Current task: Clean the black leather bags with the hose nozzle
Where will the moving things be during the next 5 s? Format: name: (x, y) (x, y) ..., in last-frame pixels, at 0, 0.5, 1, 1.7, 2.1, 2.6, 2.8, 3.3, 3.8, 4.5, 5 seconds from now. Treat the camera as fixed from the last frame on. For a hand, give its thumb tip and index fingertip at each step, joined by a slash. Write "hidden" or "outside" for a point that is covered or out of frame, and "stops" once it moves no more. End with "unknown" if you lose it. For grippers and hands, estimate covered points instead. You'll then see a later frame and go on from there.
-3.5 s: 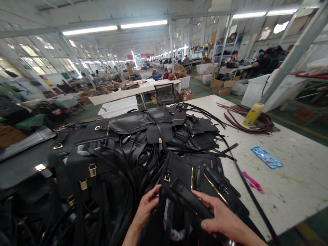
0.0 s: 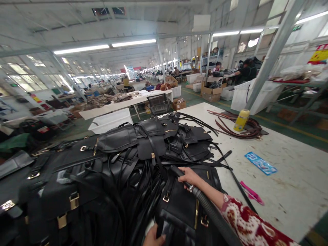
black hose nozzle: (179, 174) (214, 192) (247, 208) (211, 181) (181, 205) (183, 200) (178, 213) (240, 210) outside (246, 229) outside
black leather bag: (177, 219) (136, 176) (102, 153) (91, 165) stops
left hand: (170, 236)/(169, 227) (116, 172)/(106, 174) (145, 165)/(142, 160) (212, 243)/(209, 219) outside/(208, 225) outside/(206, 222) (213, 239)/(211, 224) (203, 225)/(200, 206) (194, 199)/(192, 187) (193, 200)/(192, 186) (189, 203)/(191, 187)
right hand: (178, 180)/(177, 173) (222, 206)/(215, 185) (255, 228)/(249, 204) (211, 186)/(208, 174) (185, 215)/(179, 203) (186, 212)/(180, 197) (182, 228)/(175, 213) (246, 230)/(245, 205) outside outside/(238, 222) outside

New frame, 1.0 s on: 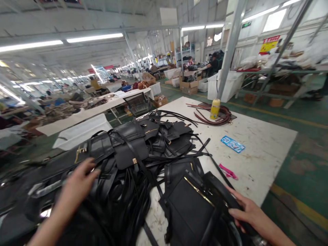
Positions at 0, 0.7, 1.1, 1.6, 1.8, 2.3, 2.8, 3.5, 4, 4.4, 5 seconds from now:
black hose nozzle: (221, 192) (191, 174) (165, 209) (166, 203) (163, 218) (216, 197) (259, 236) (223, 211) outside outside outside
black leather bag: (54, 181) (35, 203) stops
black leather bag: (192, 215) (192, 215) (192, 215) (192, 215) (192, 215) (192, 215) (192, 215) (192, 215) (192, 215) (192, 215) (201, 237)
left hand: (117, 180)/(115, 173) (200, 232)/(194, 211) (203, 236)/(195, 216) (205, 237)/(192, 215) (200, 229)/(197, 215) (190, 219)/(185, 201) (180, 196)/(178, 184) (179, 196)/(178, 183) (176, 201)/(177, 184) (176, 202)/(177, 185) (175, 226)/(167, 215)
right hand: (228, 209)/(224, 187) (191, 180)/(189, 168) (169, 218)/(163, 207) (169, 215)/(163, 200) (168, 232)/(160, 218) (221, 214)/(219, 190) outside/(259, 226) (232, 224)/(217, 206) outside outside/(206, 245) outside/(211, 234)

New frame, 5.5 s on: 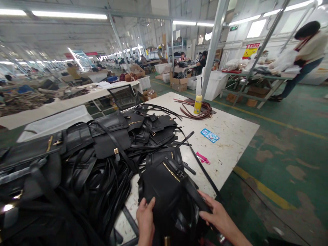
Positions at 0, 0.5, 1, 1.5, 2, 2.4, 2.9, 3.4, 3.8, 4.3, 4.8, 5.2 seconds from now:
black hose nozzle: (196, 196) (215, 192) (217, 191) (205, 193) (189, 177) (199, 184) (188, 177) (179, 158) (181, 167) (151, 183) (143, 188) (154, 182)
black leather bag: (169, 205) (80, 157) (153, 190) (145, 194) stops
left hand: (149, 196)/(147, 192) (124, 173)/(129, 158) (175, 210)/(175, 192) (180, 194)/(185, 182) (178, 190)/(183, 181) (179, 188)/(183, 182) (183, 201)/(187, 195) (185, 210)/(190, 205) (190, 216)/(194, 209) (159, 221)/(158, 205) (162, 228)/(160, 210) (155, 237)/(158, 215)
right hand: (203, 213)/(197, 190) (220, 206)/(220, 189) (222, 208)/(221, 189) (211, 207)/(207, 189) (194, 187)/(192, 173) (203, 193)/(200, 178) (191, 186)/(188, 173) (178, 159)/(178, 157) (180, 171)/(181, 162) (151, 191)/(148, 181) (142, 197)/(142, 183) (152, 190)/(152, 177)

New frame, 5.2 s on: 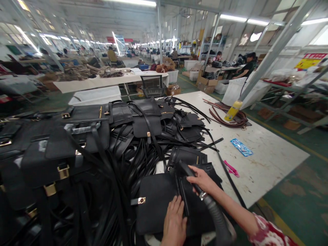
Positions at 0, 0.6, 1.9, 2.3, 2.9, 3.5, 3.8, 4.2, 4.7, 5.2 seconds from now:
black hose nozzle: (188, 172) (180, 174) (217, 238) outside (211, 220) (208, 229) (204, 203) (181, 176) (179, 176) (206, 188)
black leather bag: (177, 202) (177, 202) (182, 199) (182, 200) (180, 196) (179, 196) (180, 198) (178, 203) (176, 196) (181, 194)
left hand: (180, 220)/(184, 203) (168, 228)/(179, 204) (180, 230)/(180, 235) (171, 223)/(182, 229) (183, 224)/(180, 225) (183, 226)/(181, 221) (183, 228)/(180, 228) (185, 226)/(182, 231) (186, 222)/(177, 215) (185, 214)/(184, 214)
right hand: (187, 179)/(185, 166) (181, 181)/(177, 168) outside/(213, 233) outside/(206, 241) outside/(206, 212) outside/(203, 222) (212, 221)/(200, 193) (181, 180)/(179, 175) (180, 183)/(177, 172) (212, 203)/(204, 182)

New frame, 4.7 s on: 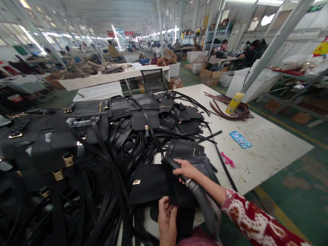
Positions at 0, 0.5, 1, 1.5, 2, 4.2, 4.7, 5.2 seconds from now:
black hose nozzle: (173, 166) (197, 176) (198, 206) (205, 187) (246, 181) hidden hidden (215, 182)
black leather bag: (169, 183) (174, 182) (176, 181) (170, 172) (158, 155) (145, 111) (92, 109) (92, 109)
left hand: (176, 205)/(169, 200) (177, 198)/(177, 199) (180, 201)/(179, 199) unknown
right hand: (174, 172)/(172, 162) (201, 189)/(196, 171) (218, 236)/(196, 202) (218, 211)/(203, 182) (252, 197)/(252, 181) unknown

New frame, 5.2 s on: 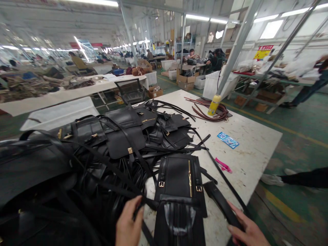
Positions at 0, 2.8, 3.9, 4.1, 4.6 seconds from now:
black hose nozzle: (222, 203) (234, 188) (196, 181) (186, 173) (188, 185)
left hand: (152, 212)/(151, 202) (197, 210)/(192, 194) (209, 231)/(203, 206) (212, 233)/(203, 207) (216, 237)/(202, 207)
right hand: (229, 224)/(227, 201) (243, 206)/(230, 183) (201, 189)/(191, 176) (191, 181)/(184, 170) (193, 193)/(183, 183)

